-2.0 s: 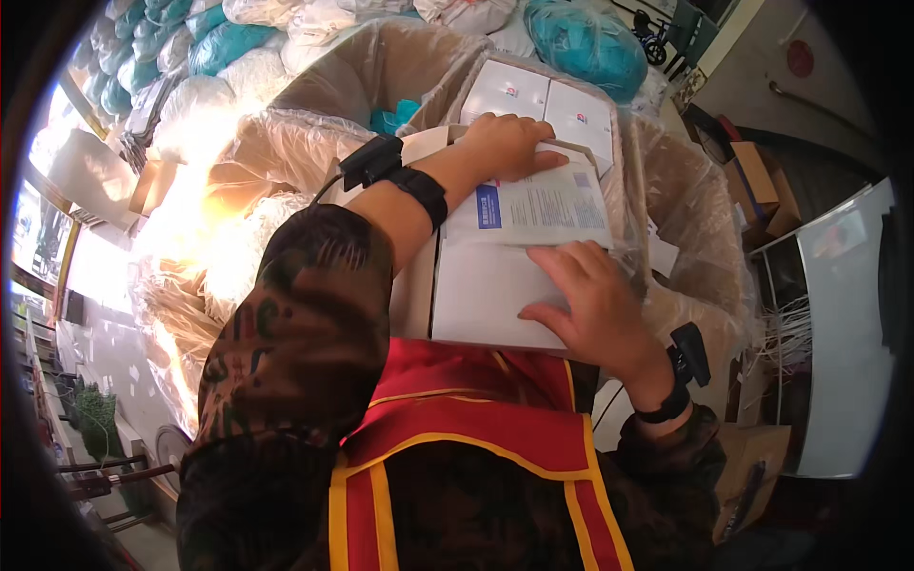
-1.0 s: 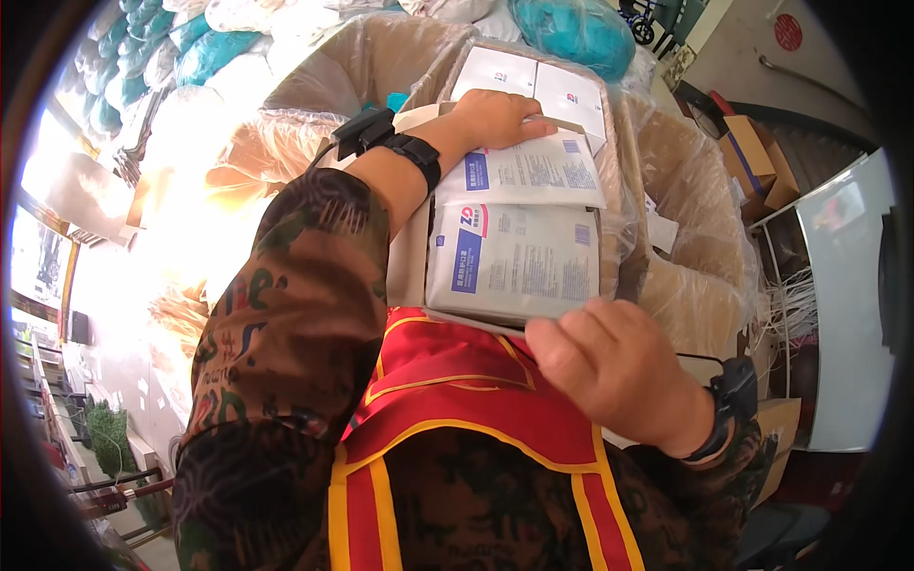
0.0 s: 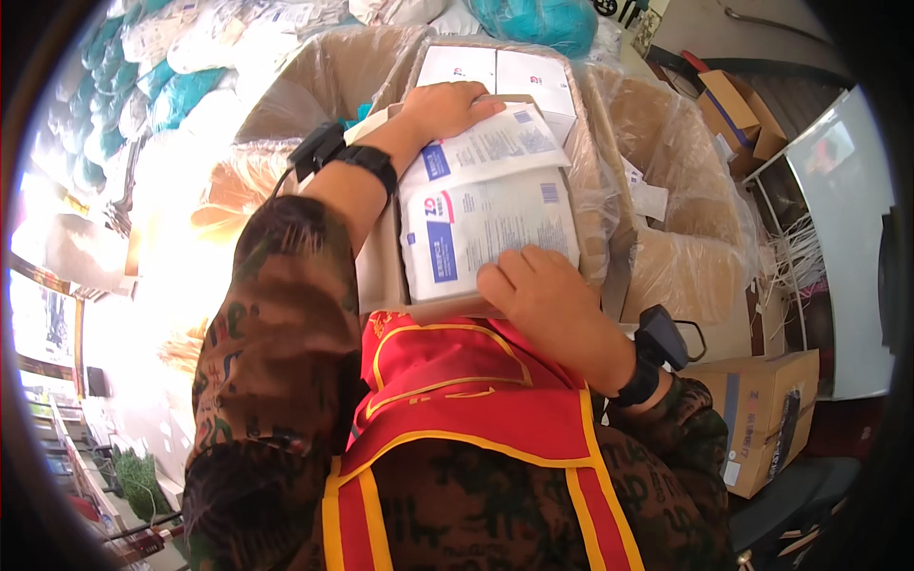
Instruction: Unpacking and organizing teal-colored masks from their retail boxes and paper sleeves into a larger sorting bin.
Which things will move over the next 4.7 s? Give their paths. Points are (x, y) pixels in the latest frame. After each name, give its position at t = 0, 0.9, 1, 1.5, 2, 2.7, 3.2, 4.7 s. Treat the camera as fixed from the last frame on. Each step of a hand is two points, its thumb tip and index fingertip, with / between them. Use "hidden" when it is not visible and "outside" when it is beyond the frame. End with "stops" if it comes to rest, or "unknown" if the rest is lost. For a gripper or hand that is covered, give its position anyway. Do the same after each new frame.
white cardboard mask box: (483, 214) (469, 229) stops
bunch of teal masks: hidden hidden hidden hidden hidden hidden (506, 246) (186, 269)
white paper mask sleeve: (488, 236) (488, 236) (488, 236) (495, 270) (505, 271) (481, 279) (526, 309) (510, 247)
white paper mask sleeve: (486, 147) (516, 152) (516, 152) (516, 152) (516, 152) (516, 152) (516, 152) (492, 179)
left hand: (500, 107)/(482, 100) (492, 278)/(505, 245) (495, 281)/(505, 252) (449, 196)/(428, 167) (477, 208)/(478, 213) (474, 193)/(473, 214) (429, 191)/(431, 185) (110, 198)/(134, 221)
right hand: (506, 302)/(497, 286) (516, 345)/(508, 327) (512, 249)/(508, 221) (502, 229)/(502, 191) (505, 224)/(515, 210) (503, 303)/(507, 298) (546, 311)/(557, 313) (530, 200)/(543, 165)

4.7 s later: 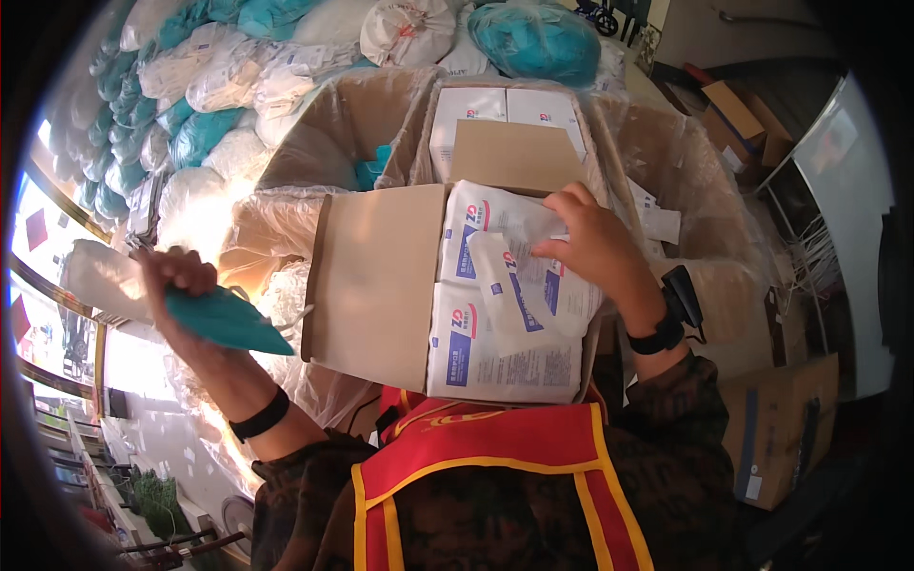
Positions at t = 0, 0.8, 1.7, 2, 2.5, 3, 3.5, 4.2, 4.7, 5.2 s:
bunch of teal masks: (228, 320) (450, 346) (409, 335) (435, 396) (318, 348) (391, 336) (414, 320) (451, 328) (462, 350) (416, 295)
teal mask: hidden hidden (521, 295) (440, 246) (324, 178) hidden hidden hidden hidden hidden
white paper mask sleeve: (507, 228) (538, 339) (539, 355) (514, 365) (625, 288) (547, 289) (545, 295) (548, 346) (538, 371) hidden
white paper mask sleeve: hidden (511, 239) (511, 239) (511, 239) (511, 239) (511, 239) (488, 232) (498, 258) (511, 327) (528, 381)
left hand: (150, 253)/(176, 275) (491, 250)/(487, 250) (428, 250)/(417, 216) (478, 320)/(491, 298) (255, 241)/(262, 230) (323, 245)/(340, 280) (422, 223)/(413, 239) (488, 240)/(485, 238) (484, 226)/(479, 239) (436, 199)/(431, 201)
right hand: (542, 247)/(553, 212) (526, 267)/(532, 254) (559, 311)/(557, 300) (538, 302)/(534, 302) (653, 208)/(650, 214) (521, 231)/(521, 201) (519, 238)/(515, 201) (519, 258)/(525, 237) (521, 303)/(517, 298) (564, 372)/(564, 361)

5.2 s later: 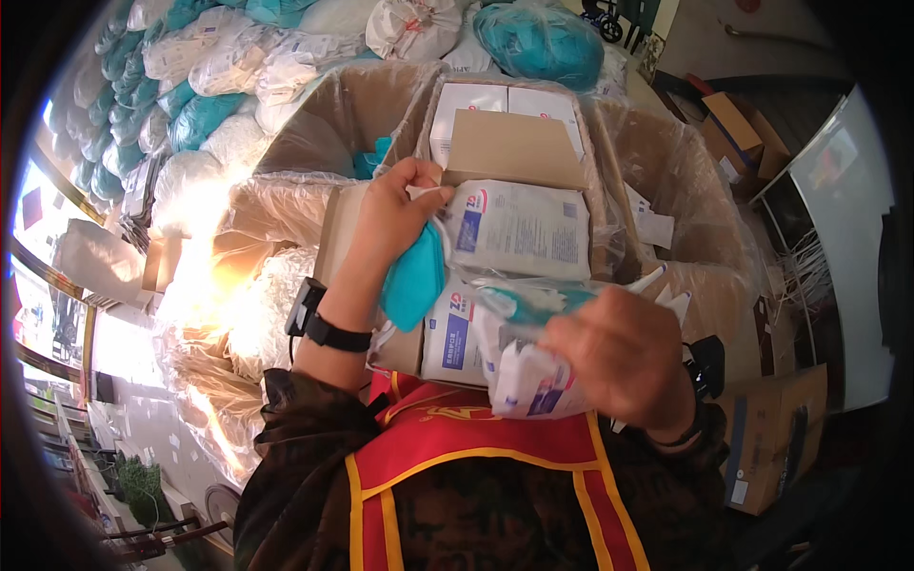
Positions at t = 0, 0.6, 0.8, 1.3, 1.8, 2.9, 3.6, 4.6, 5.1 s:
bunch of teal masks: (414, 278) (439, 332) (348, 305) (334, 277) (396, 297) (409, 282) (417, 337) (398, 317) (426, 327)
teal mask: (536, 304) (505, 242) (389, 182) hidden hidden hidden hidden hidden hidden
teal mask: hidden hidden hidden hidden hidden (526, 280) (484, 252) (445, 214) (491, 208)
white paper mask sleeve: (536, 335) (567, 304) (632, 292) (546, 282) (531, 298) hidden hidden hidden hidden
white paper mask sleeve: (521, 228) (521, 228) (521, 228) (483, 223) (482, 243) (516, 304) (544, 284) (665, 222) hidden
left hand: (439, 186)/(434, 187) (451, 242)/(453, 224) (320, 197)/(318, 180) (254, 182)/(284, 229) (436, 201)/(438, 197) (443, 196)/(434, 193) (457, 269)/(461, 250) (391, 222)/(392, 213) (437, 211)/(442, 197)
right hand: (560, 352)/(561, 339) (602, 284)/(608, 281) (657, 233)/(667, 236) (516, 213)/(534, 202) (523, 241)/(531, 219) (543, 336)/(534, 329) (569, 258)/(580, 246) (697, 185)/(696, 186) (577, 202)/(567, 173)

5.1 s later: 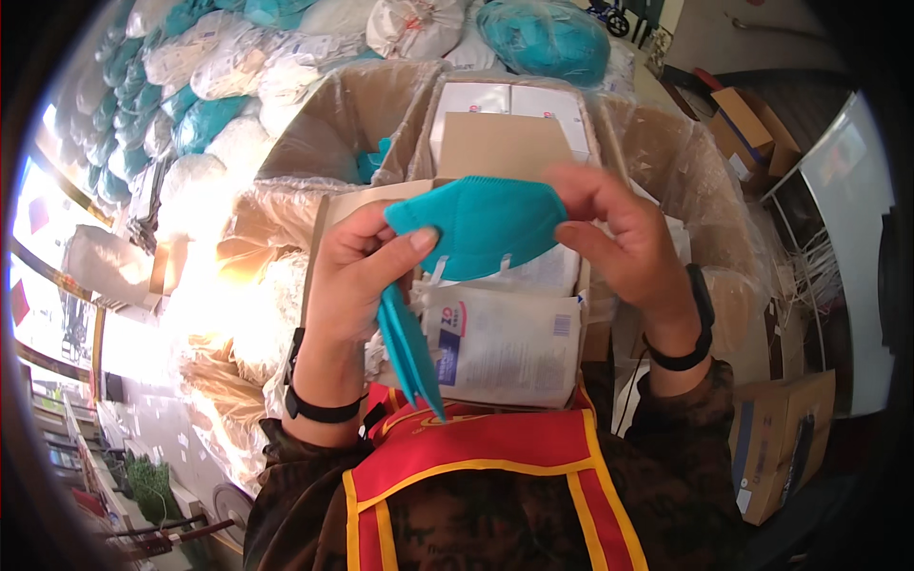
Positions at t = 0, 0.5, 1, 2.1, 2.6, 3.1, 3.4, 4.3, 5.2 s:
bunch of teal masks: (410, 350) (397, 313) (255, 316) (436, 386) (414, 370) (421, 400) (305, 356) (412, 377) (400, 352)
teal mask: hidden hidden hidden hidden (479, 377) (461, 330) (313, 198) hidden hidden
white paper mask sleeve: (500, 345) (500, 345) (490, 342) (495, 352) (494, 348) (503, 371) (567, 371) (547, 401) (558, 399)
left hand: (420, 229)/(427, 212) (337, 198)/(376, 217) (174, 247)/(191, 274) (454, 299)/(452, 317) (444, 270)/(441, 282) (457, 334)/(469, 311) (264, 261)/(256, 247) (463, 322)/(456, 307) (445, 281)/(444, 241)
right hand: (573, 219)/(563, 186) (438, 340)/(432, 309) (499, 332)/(503, 294) (476, 338)/(486, 337) (514, 409)/(524, 406) (512, 345)/(522, 338) (567, 284)/(570, 279) (507, 333)/(518, 320) (550, 329)/(561, 331)

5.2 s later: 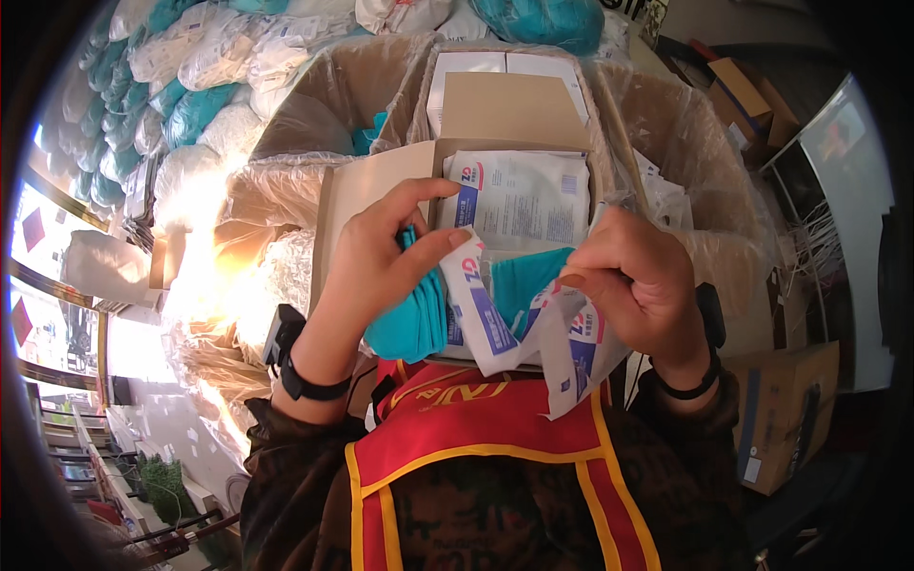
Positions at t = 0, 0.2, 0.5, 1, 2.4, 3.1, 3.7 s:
bunch of teal masks: (410, 314) (420, 347) (425, 350) (400, 390) (395, 296) (412, 263) (401, 266)
teal mask: (526, 283) (517, 297) (515, 279) (512, 259) (439, 158) (449, 132) (479, 184)
white paper mask sleeve: (578, 354) (570, 358) (573, 379) (645, 234) (718, 239) (661, 313) (708, 110)
white paper mask sleeve: (488, 307) (504, 344) (512, 355) (475, 286) (635, 178) (560, 261) (694, 174)
left hand: (453, 237)/(450, 196) (484, 319)/(477, 254) (482, 318)/(481, 274) (430, 322)/(436, 291) (378, 206)/(377, 207) (390, 177)/(389, 180) (400, 197)/(395, 194)
right hand: (568, 276)/(581, 277) (540, 288)/(553, 284) (525, 325)/(539, 313) (532, 286)/(532, 274) (718, 182)/(716, 187) (611, 258)/(599, 245) (715, 145)/(711, 142)

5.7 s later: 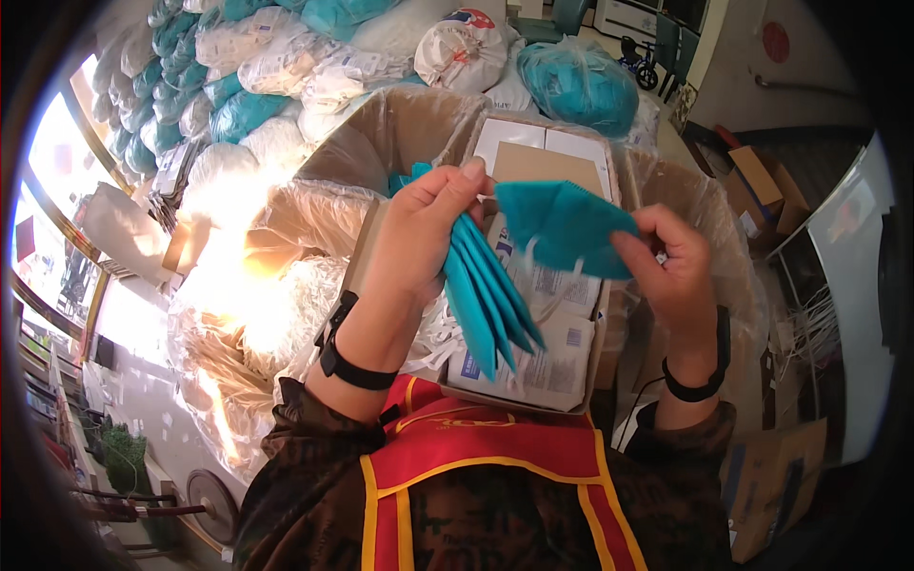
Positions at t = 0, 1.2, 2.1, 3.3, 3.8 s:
bunch of teal masks: (483, 293) (539, 297) (590, 265) (588, 219) (533, 234)
left hand: (475, 172)/(490, 193) (509, 235)/(521, 247) (519, 277)/(531, 185) (489, 302)/(485, 174) (532, 286)/(535, 246)
right hand: (612, 249)/(618, 237) (560, 316)/(564, 261) (605, 296)/(626, 247) (621, 236)/(638, 180) (563, 246)/(573, 183)

